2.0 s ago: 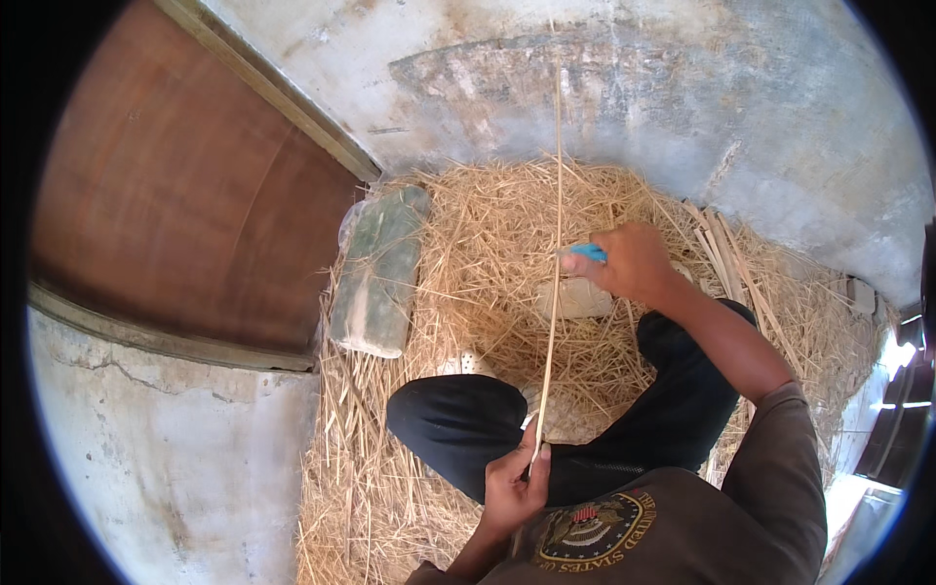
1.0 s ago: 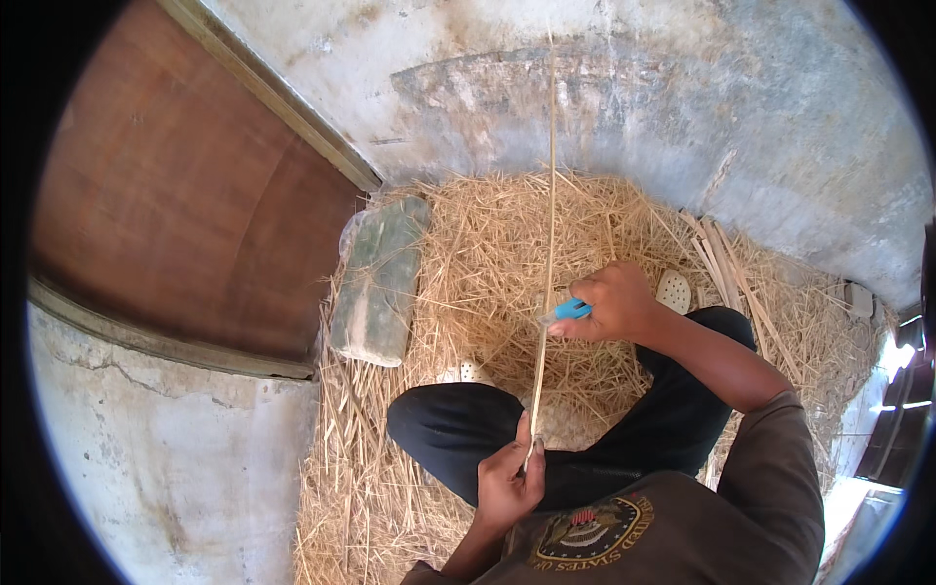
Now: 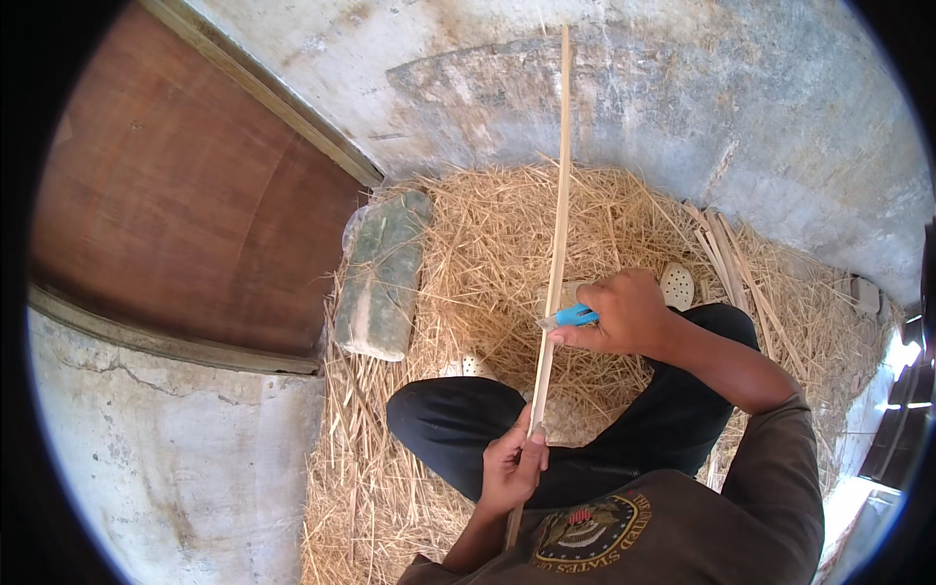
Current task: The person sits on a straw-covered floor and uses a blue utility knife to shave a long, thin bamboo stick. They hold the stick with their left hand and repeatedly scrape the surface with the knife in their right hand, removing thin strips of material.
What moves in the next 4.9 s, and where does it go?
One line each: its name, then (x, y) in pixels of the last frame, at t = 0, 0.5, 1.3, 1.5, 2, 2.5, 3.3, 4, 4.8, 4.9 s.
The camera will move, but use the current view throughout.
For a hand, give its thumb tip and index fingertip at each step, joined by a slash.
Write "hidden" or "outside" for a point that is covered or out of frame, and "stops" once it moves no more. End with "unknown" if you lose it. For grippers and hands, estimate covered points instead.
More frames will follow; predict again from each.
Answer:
long thin bamboo strip: (556, 292) (547, 291) (587, 308) (545, 302) (535, 299) (566, 309) (561, 304) (561, 303) (560, 305) (539, 301)
blue utility knife: (579, 314) (572, 316) (622, 216) (573, 327) (571, 271) (602, 211) (590, 244) (588, 235) (625, 239) (582, 303)
left hand: (539, 433)/(540, 402) (545, 435)/(535, 401) (556, 466)/(552, 433) (539, 446)/(534, 412) (535, 446)/(526, 411) (549, 465)/(543, 430) (545, 453)/(538, 422) (543, 454)/(535, 423) (534, 445)/(543, 416) (523, 433)/(532, 403)
right hand: (555, 346)/(601, 319) (551, 348)/(596, 308) (590, 228)/(632, 229) (554, 349)/(601, 320) (544, 306)/(594, 288) (575, 226)/(619, 226) (559, 280)/(607, 266) (556, 260)/(606, 259) (597, 239)/(637, 253) (561, 317)/(604, 302)

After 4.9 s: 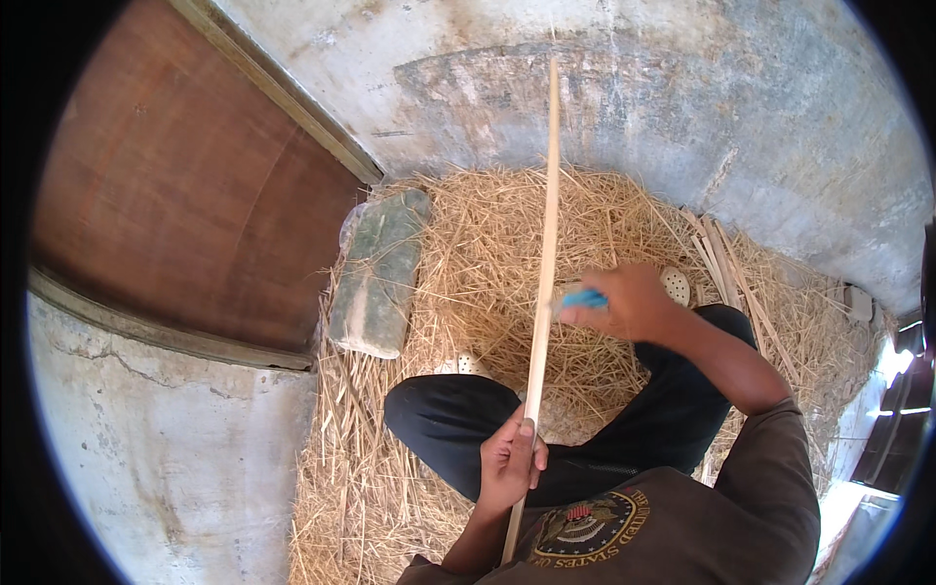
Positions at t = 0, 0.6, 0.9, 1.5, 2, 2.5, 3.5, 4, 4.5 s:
blue utility knife: (588, 298) (570, 304) (571, 283) (602, 246) (573, 294) (583, 248) (575, 322) (570, 316) (579, 295)
left hand: (528, 427)/(536, 397) (537, 427)/(535, 396) (537, 428)/(534, 395) (545, 444)/(542, 410) (537, 433)/(529, 399) (540, 441)/(532, 407) (541, 433)/(537, 409) (539, 432)/(527, 400) (542, 443)/(532, 408)
right hand: (568, 311)/(607, 298) (548, 336)/(593, 305) (549, 303)/(596, 279) (580, 257)/(620, 252) (550, 319)/(597, 295) (557, 266)/(606, 251) (554, 351)/(604, 323) (549, 349)/(593, 321) (555, 322)/(596, 298)

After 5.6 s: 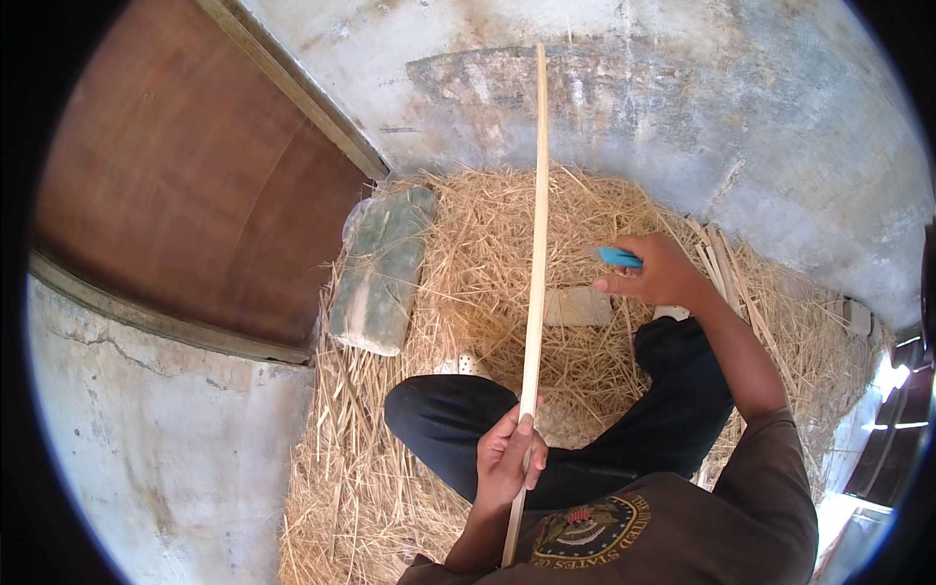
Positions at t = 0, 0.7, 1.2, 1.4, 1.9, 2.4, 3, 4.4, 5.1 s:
long thin bamboo strip: (537, 292) (549, 293) (562, 303) (591, 311) (548, 290) (549, 291) (549, 286) (553, 291) (565, 282)
blue utility knife: (620, 257) (575, 317) (597, 244) (643, 177) (574, 329) (573, 328) (577, 327) (576, 316) (589, 303)
left hand: (523, 424)/(537, 396) (536, 425)/(547, 400) (543, 435)/(556, 411) (545, 457)/(561, 437) (525, 415)/(546, 427) (537, 428)/(537, 436) (540, 423)/(547, 433) (533, 424)/(547, 435) (543, 427)/(554, 436)
right hand: (601, 293)/(627, 278) (557, 322)/(601, 302) (575, 260)/(616, 247) (602, 200)/(636, 206) (555, 358)/(597, 331) (553, 348)/(593, 320) (561, 342)/(595, 314) (556, 330)/(598, 306) (567, 332)/(603, 309)

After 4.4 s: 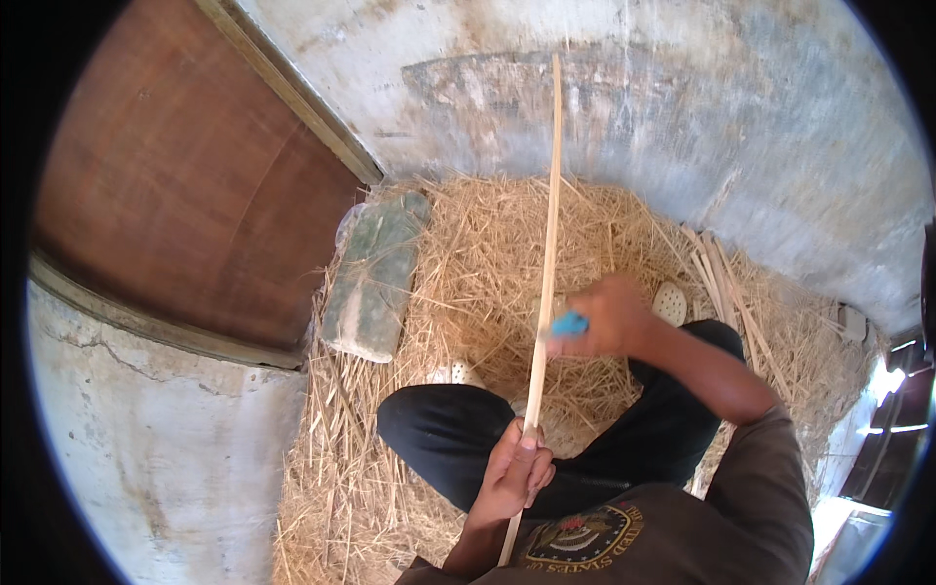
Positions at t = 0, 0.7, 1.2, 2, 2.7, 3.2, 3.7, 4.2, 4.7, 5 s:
long thin bamboo strip: (547, 300) (559, 291) (554, 297) (541, 302) (551, 300) (584, 299) (556, 285) (564, 256) (510, 247) (503, 256)
blue utility knife: (570, 325) (583, 312) (587, 265) (577, 276) (588, 250) (603, 220) (617, 193) (612, 188) (581, 216) (565, 225)
left hand: (527, 435)/(541, 445) (536, 438)/(548, 446) (535, 442)/(543, 449) (537, 448)/(533, 451) (540, 452)/(536, 448) (552, 457)/(549, 456) (528, 359)/(540, 362) (552, 292)/(568, 309) (506, 280)/(520, 290) (508, 285)/(521, 287)
right hand: (550, 339)/(592, 315) (561, 342)/(597, 317) (561, 288)/(606, 268) (555, 282)/(599, 270) (562, 273)/(608, 257) (610, 210)/(623, 243) (591, 174)/(593, 192) (587, 183)/(589, 189) (592, 238)/(576, 200) (574, 242)/(553, 212)

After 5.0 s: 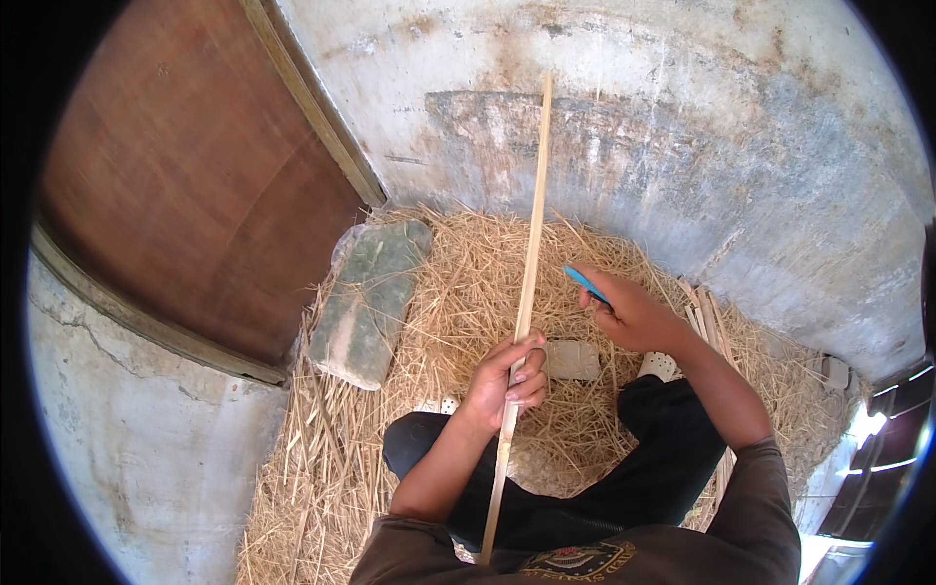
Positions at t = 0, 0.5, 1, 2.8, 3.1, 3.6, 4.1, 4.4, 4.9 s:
long thin bamboo strip: (525, 310) (538, 309) (538, 310) (549, 371) (548, 372) (550, 370) (565, 371) (568, 377) (530, 373)
blue utility knife: (588, 285) (562, 325) (562, 318) (572, 344) (576, 325) (576, 350) (601, 270) (641, 265) (556, 382)
left hand: (527, 339)/(540, 342) (532, 348)/(552, 355) (539, 370)/(551, 377) (545, 445)/(560, 443) (550, 457)/(551, 448) (553, 462)/(550, 455) (560, 479)/(562, 475) (546, 483)/(565, 475) (528, 469)/(521, 444)
right hand: (595, 303)/(578, 271) (544, 339)/(581, 327) (541, 341)/(588, 326) (550, 367)/(596, 353) (553, 345)/(593, 337) (554, 375)/(596, 354) (577, 283)/(619, 279) (611, 264)/(637, 281) (537, 410)/(584, 387)

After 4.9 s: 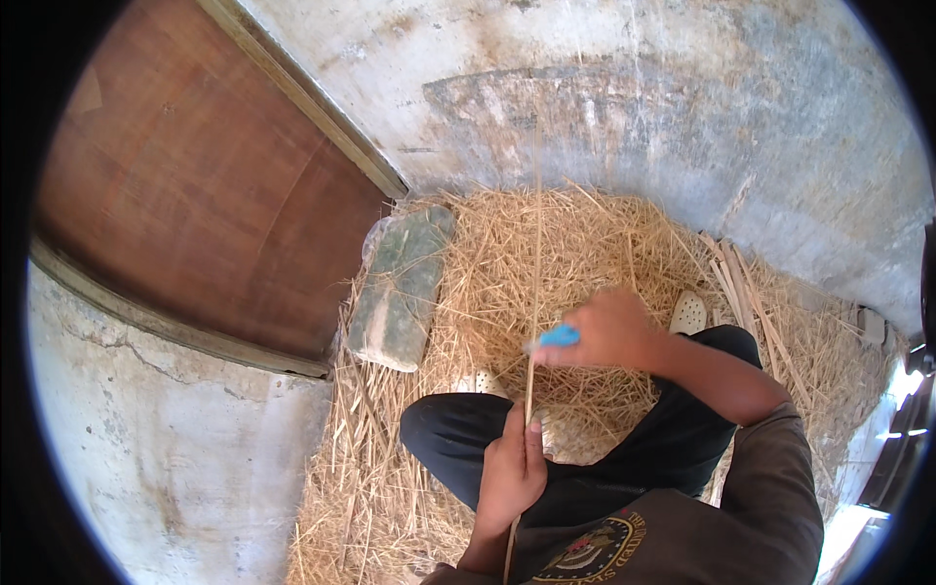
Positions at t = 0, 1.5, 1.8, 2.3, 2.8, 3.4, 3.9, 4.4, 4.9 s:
long thin bamboo strip: (534, 329) (578, 338) (550, 331) (548, 334) (550, 333) (601, 342) (545, 333) (552, 335) (561, 335)
blue utility knife: (560, 336) (630, 231) (574, 353) (577, 314) (579, 298) (656, 176) (574, 329) (582, 307) (586, 339)
left hand: (537, 424)/(531, 400) (565, 450)/(559, 418) (546, 433)/(538, 404) (545, 439)/(534, 408) (548, 439)/(540, 412) (569, 467)/(572, 441) (540, 434)/(551, 408) (548, 447)/(543, 417) (555, 450)/(544, 420)
right hand: (540, 364)/(591, 341) (596, 230)/(636, 249) (556, 385)/(603, 355) (555, 338)/(601, 321) (554, 320)/(601, 303) (629, 171)/(664, 200) (553, 360)/(602, 334) (559, 333)/(610, 316) (566, 362)/(607, 338)

